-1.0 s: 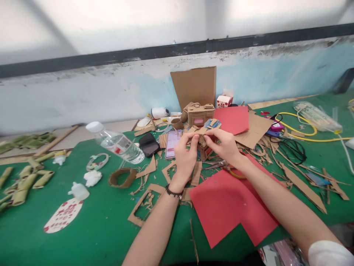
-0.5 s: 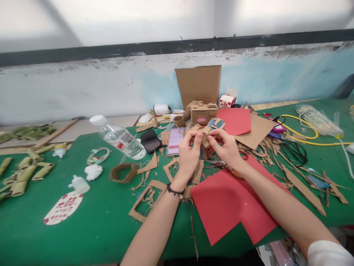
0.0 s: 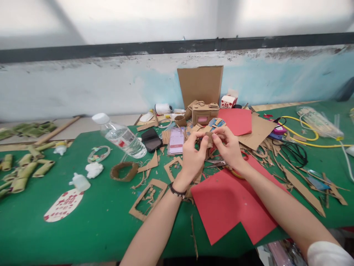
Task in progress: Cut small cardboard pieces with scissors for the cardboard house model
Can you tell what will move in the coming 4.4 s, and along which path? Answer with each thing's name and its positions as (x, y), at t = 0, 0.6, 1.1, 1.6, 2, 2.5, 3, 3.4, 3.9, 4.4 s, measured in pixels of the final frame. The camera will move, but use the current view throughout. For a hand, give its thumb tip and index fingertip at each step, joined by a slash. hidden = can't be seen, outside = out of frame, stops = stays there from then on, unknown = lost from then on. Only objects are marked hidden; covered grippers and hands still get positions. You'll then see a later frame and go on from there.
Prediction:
scissors with red and yellow handles: (223, 163) (227, 163) (227, 162) (226, 150) (225, 155) (224, 153) (223, 154) stops
small brown cardboard piece: (210, 137) (200, 135) (196, 133) (207, 135) (211, 142) (205, 135) (208, 136) (211, 139) (211, 138) (215, 143)
left hand: (207, 136)/(207, 137) (199, 132)/(197, 134) (197, 130)/(196, 136) (210, 134)/(205, 140) (218, 140)/(212, 143) (213, 136)/(210, 139) (212, 135)/(208, 144) (214, 136)/(209, 147) (213, 136)/(208, 148) (218, 139)/(213, 150)
right hand: (213, 136)/(212, 135) (235, 160)/(235, 156) (242, 161)/(235, 158) (216, 161)/(221, 151) (217, 163)/(221, 160) (220, 162)/(221, 160) (219, 162)/(221, 163) (219, 165)/(218, 163) (218, 164)/(219, 166) (219, 164)/(219, 166)

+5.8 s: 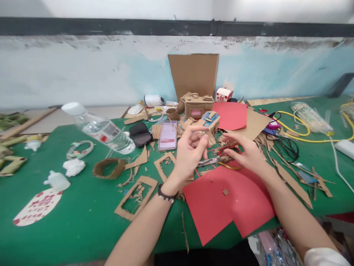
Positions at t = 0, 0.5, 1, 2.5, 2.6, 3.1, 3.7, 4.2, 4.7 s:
scissors with red and yellow handles: (219, 159) (219, 159) (224, 157) (210, 151) stops
small brown cardboard piece: (209, 136) (224, 145) (212, 139) (191, 123) (191, 124) (198, 129) stops
left hand: (211, 135)/(206, 131) (225, 147)/(224, 142) (220, 140)/(217, 143) (191, 123)/(186, 124) (191, 123)/(186, 125) (200, 131)/(197, 132) stops
right hand: (224, 151)/(222, 138) (226, 152)/(225, 141) (227, 151)/(226, 147) (221, 168)/(210, 158) (220, 167)/(209, 159) (215, 161)/(211, 161) (213, 161)/(211, 161) stops

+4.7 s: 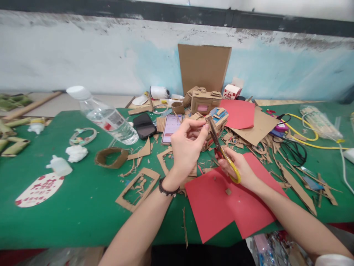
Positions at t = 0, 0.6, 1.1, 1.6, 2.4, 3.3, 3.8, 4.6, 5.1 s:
scissors with red and yellow handles: (219, 148) (222, 148) (215, 150) (237, 162) stops
small brown cardboard piece: (209, 123) (213, 127) (173, 106) (232, 139) (223, 138) (226, 143) (233, 144) stops
left hand: (211, 125)/(205, 127) (217, 128)/(209, 130) (176, 105)/(171, 103) (229, 143)/(227, 139) (231, 137)/(221, 141) (234, 140)/(224, 142) (233, 145)/(226, 142) (234, 144)/(228, 139) (238, 143)/(228, 145)
right hand: (217, 160)/(217, 160) (218, 159)/(217, 157) (219, 160)/(218, 148) (232, 152)/(232, 146) (222, 168)/(221, 168) (228, 160)/(226, 161) (236, 145)/(235, 147) (233, 152)/(231, 150) (234, 149)/(233, 151)

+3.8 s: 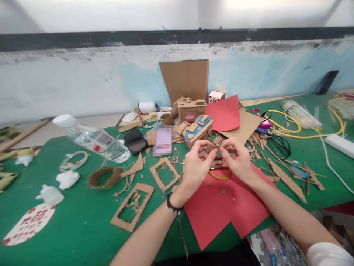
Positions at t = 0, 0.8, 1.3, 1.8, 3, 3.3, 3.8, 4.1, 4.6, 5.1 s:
scissors with red and yellow handles: (218, 165) (218, 165) (218, 165) (218, 165) (205, 164) (207, 162) (215, 145) (208, 151) (200, 155) (201, 154)
small brown cardboard piece: (217, 148) (215, 148) (216, 149) (213, 148) (171, 128) (172, 129) (164, 126) (176, 128) (184, 131) (191, 134)
left hand: (218, 149)/(212, 147) (217, 147)/(213, 144) (219, 147)/(213, 149) (217, 145)/(213, 150) (175, 126)/(168, 126) (174, 126)/(168, 127) (164, 123)/(163, 127) (175, 126)/(171, 127) (183, 133)/(180, 132) (191, 136)/(189, 134)
right hand: (221, 148)/(221, 150) (218, 155)/(216, 154) (219, 152)/(219, 154) (218, 153)/(217, 153) (219, 167)/(211, 157) (225, 161)/(216, 156) (217, 152)/(217, 143) (209, 159)/(211, 154) (206, 166)/(206, 164) (206, 161)/(207, 164)

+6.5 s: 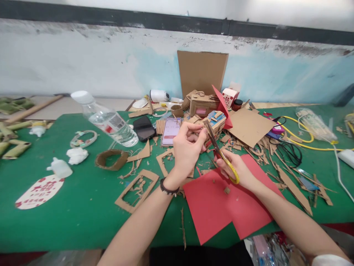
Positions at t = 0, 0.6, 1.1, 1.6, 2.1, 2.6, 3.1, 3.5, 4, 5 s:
scissors with red and yellow handles: (218, 150) (220, 150) (220, 150) (236, 148) (245, 147) (238, 147) (223, 154) stops
small brown cardboard piece: (207, 128) (210, 129) (210, 129) (199, 122) (227, 139) (220, 138) (209, 132) (212, 133) (214, 134) (217, 136)
left hand: (207, 129)/(201, 131) (212, 131)/(204, 133) (212, 131)/(205, 131) (201, 123)/(195, 120) (224, 145)/(227, 137) (225, 139)/(217, 133) (212, 130)/(201, 123) (214, 133)/(210, 123) (214, 136)/(211, 120) (217, 140)/(216, 121)
right hand: (215, 159)/(219, 163) (216, 159)/(219, 163) (216, 159)/(217, 162) (219, 154)/(227, 153) (228, 147)/(229, 147) (225, 152)/(224, 153) (217, 161)/(216, 163) (215, 160)/(216, 165) stops

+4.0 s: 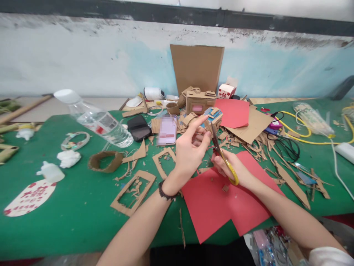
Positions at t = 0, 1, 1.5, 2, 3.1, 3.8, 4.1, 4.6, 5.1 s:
scissors with red and yellow handles: (218, 151) (220, 152) (220, 151) (207, 152) (220, 163) stops
small brown cardboard piece: (210, 132) (213, 133) (212, 132) (187, 120) (227, 145) (223, 141) (222, 145) (228, 144) (226, 144)
left hand: (210, 133)/(207, 117) (213, 137)/(212, 118) (211, 133)/(206, 117) (192, 121)/(180, 106) (229, 149)/(228, 136) (222, 143)/(222, 135) (224, 143)/(227, 137) (228, 148)/(226, 132) (228, 149)/(227, 136)
right hand: (213, 156)/(217, 163) (213, 156)/(216, 163) (212, 157)/(215, 161) (220, 150)/(216, 147) (228, 152)/(227, 155) (223, 150)/(224, 142) (224, 150)/(224, 145) (232, 145)/(228, 138) (232, 145)/(228, 140)

